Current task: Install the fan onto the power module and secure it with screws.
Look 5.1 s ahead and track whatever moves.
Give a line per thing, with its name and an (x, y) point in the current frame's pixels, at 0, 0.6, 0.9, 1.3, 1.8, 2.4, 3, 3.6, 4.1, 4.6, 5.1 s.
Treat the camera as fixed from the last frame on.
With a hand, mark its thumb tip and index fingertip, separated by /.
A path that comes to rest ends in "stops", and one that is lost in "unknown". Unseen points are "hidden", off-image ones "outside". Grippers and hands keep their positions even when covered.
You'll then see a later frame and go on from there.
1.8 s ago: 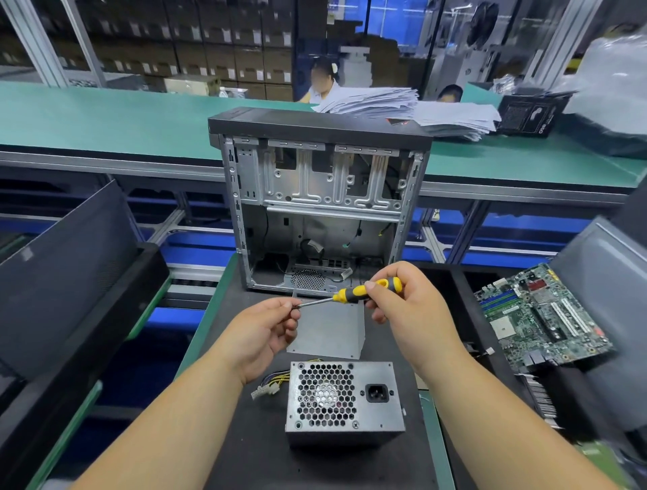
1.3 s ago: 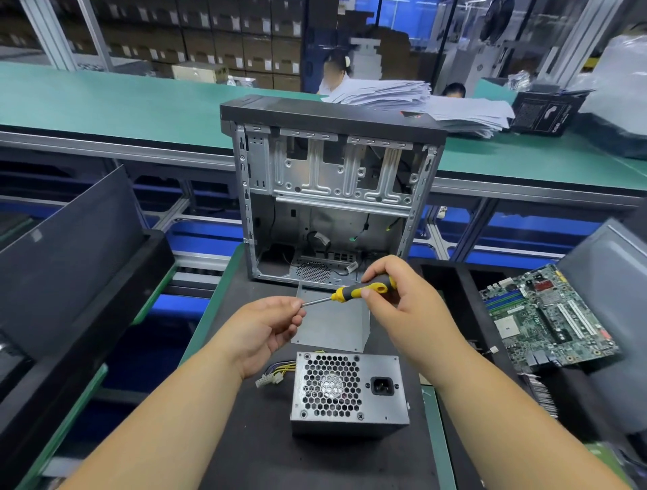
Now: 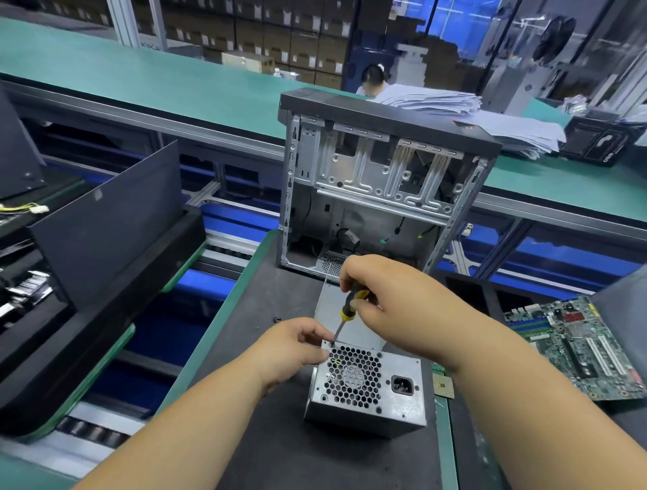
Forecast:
right hand: (357, 297)/(345, 292) (341, 282)/(353, 283) (334, 274)/(356, 285) (332, 273)/(347, 275) (335, 275)/(374, 281) (340, 273)/(349, 275) (334, 281)/(344, 273) (336, 270)/(364, 289) (339, 277)/(350, 285) (347, 281)/(348, 283) (351, 272)/(368, 284)

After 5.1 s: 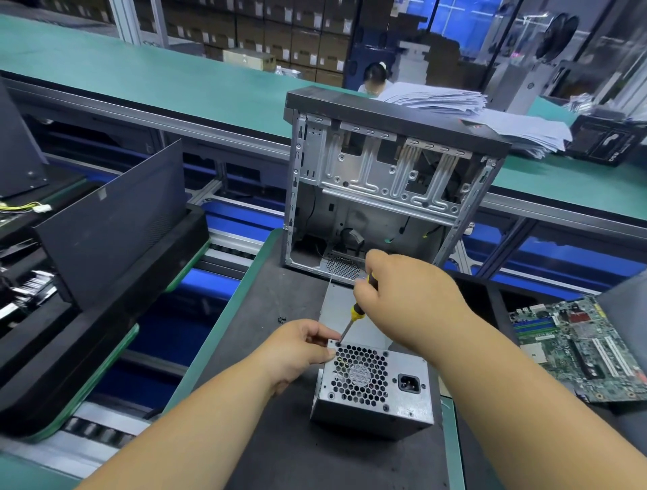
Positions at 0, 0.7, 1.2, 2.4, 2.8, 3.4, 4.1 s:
yellow and black screwdriver: (359, 309) (358, 307) (350, 304) (354, 301) (366, 269) (359, 269) (364, 271)
left hand: (333, 355)/(340, 339) (334, 354)/(340, 338) (333, 353)/(338, 339) (331, 352)/(337, 337) (319, 339)/(323, 331) (269, 318)/(272, 316) (289, 311)/(285, 313)
right hand: (359, 273)/(377, 286) (351, 295)/(361, 291) (341, 285)/(357, 287) (344, 276)/(367, 284) (380, 258)/(381, 268) (372, 264)/(371, 269) (376, 267)/(375, 269)

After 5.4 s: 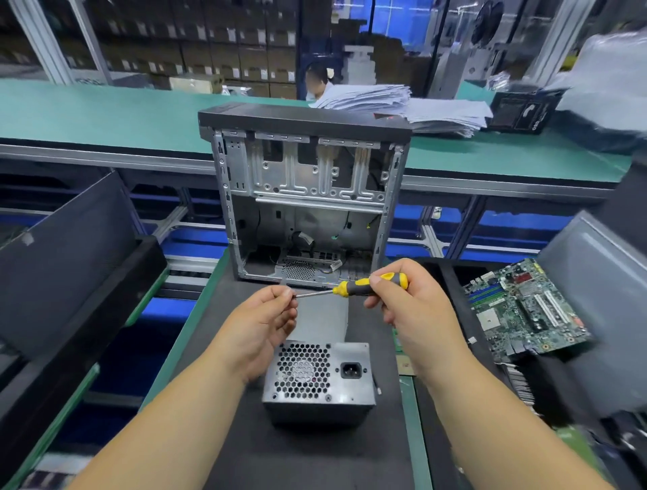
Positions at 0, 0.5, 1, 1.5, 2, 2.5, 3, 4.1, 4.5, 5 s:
yellow and black screwdriver: (356, 288) (442, 331) (416, 345) (323, 364) (286, 374) (261, 366) (261, 377) (265, 374) (256, 372) (260, 371)
small black screw: (295, 296) (357, 349) (337, 352) (276, 386) (272, 396) stops
left hand: (291, 292)/(295, 296) (354, 344)/(357, 356) (329, 349)/(336, 348) (254, 405)/(275, 390) (270, 411)/(273, 394) (277, 399)/(265, 398) (277, 399)/(269, 396) (278, 398)/(269, 395) (278, 396)/(269, 394) (276, 397)/(266, 399)
right hand: (373, 277)/(370, 283) (454, 316)/(462, 315) (433, 328)/(436, 338) (330, 348)/(342, 358) (286, 355)/(301, 359) (276, 357)/(251, 355) (245, 329)/(282, 344) (248, 327)/(276, 330) (252, 352)/(259, 338) (259, 352)/(262, 344)

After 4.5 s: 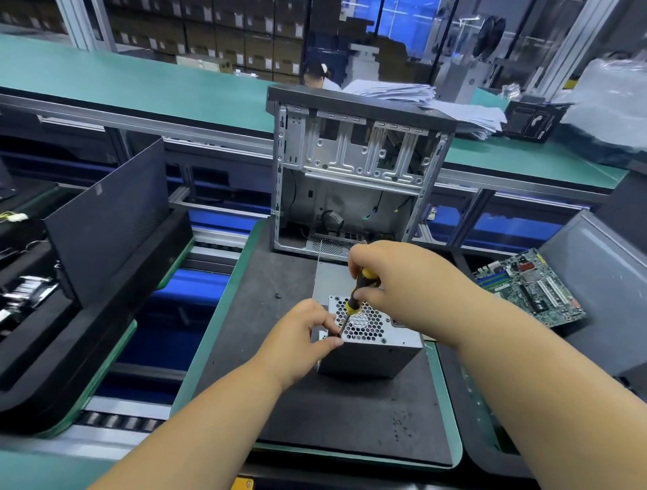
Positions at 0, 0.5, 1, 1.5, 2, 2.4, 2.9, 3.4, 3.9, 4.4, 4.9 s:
right hand: (351, 286)/(358, 274) (354, 287)/(357, 281) (345, 277)/(372, 282) (341, 262)/(382, 286) (345, 271)/(383, 284) (351, 288)/(361, 280) (355, 287)/(352, 280) (348, 270)/(385, 286) (356, 267)/(388, 284) (346, 277)/(370, 277) (348, 266)/(373, 277)

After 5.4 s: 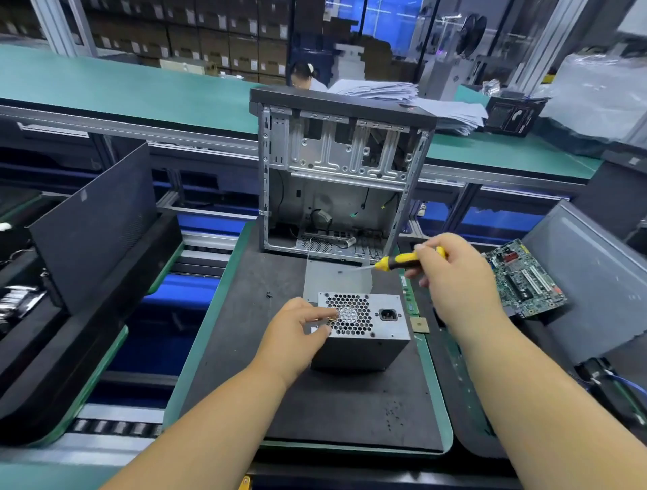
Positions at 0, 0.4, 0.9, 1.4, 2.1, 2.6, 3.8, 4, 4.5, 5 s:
yellow and black screwdriver: (396, 262) (441, 311) (433, 362) (435, 382) stops
silver power supply unit with fan and cables: (360, 329) (360, 329) (360, 329) (364, 339) (336, 357) (356, 358) (357, 356) stops
left hand: (327, 325)/(340, 311) (324, 308)/(333, 290) (319, 304)/(323, 302) (329, 315)/(328, 315) (284, 304)/(281, 305) (322, 358)/(306, 361) (290, 320)/(282, 318) (260, 309)/(265, 309) (250, 325)/(259, 306) (279, 314)/(297, 284)
right hand: (420, 247)/(417, 260) (443, 328)/(448, 329) (434, 375)/(441, 367) (364, 332)/(358, 293) (370, 341)/(353, 335) (424, 363)/(395, 353) (392, 313)/(388, 306) (387, 314)/(387, 306) (382, 309)/(382, 306) (364, 307)/(359, 307)

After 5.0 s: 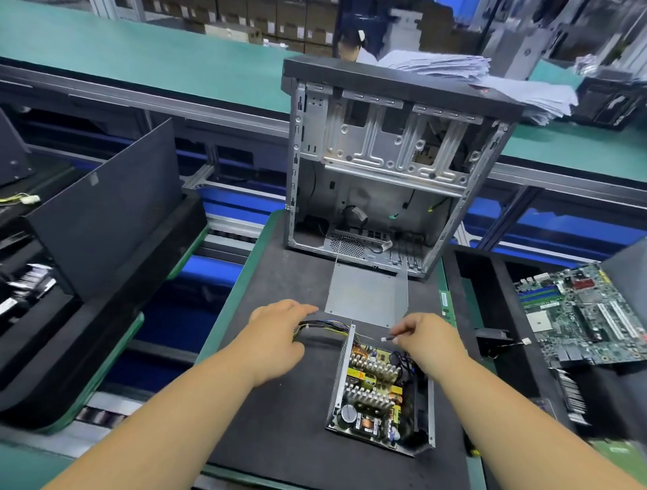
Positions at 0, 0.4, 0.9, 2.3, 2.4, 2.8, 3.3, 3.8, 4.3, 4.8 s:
silver power supply unit with fan and cables: (381, 392) (380, 395) (382, 398) (364, 378) stops
left hand: (295, 336)/(319, 301) (349, 353)/(344, 339) (340, 353)/(344, 351) (367, 366)/(347, 326) (363, 357)/(348, 323) (369, 357)/(345, 325) (364, 358)/(346, 324) stops
right hand: (396, 335)/(390, 334) (407, 333)/(401, 336) (433, 355)/(422, 344) (413, 393)/(404, 382) (410, 390)/(404, 385) (400, 397)/(406, 399) (387, 399)/(393, 397) (386, 398)/(395, 397) (389, 396)/(392, 397) (392, 396)/(391, 394)

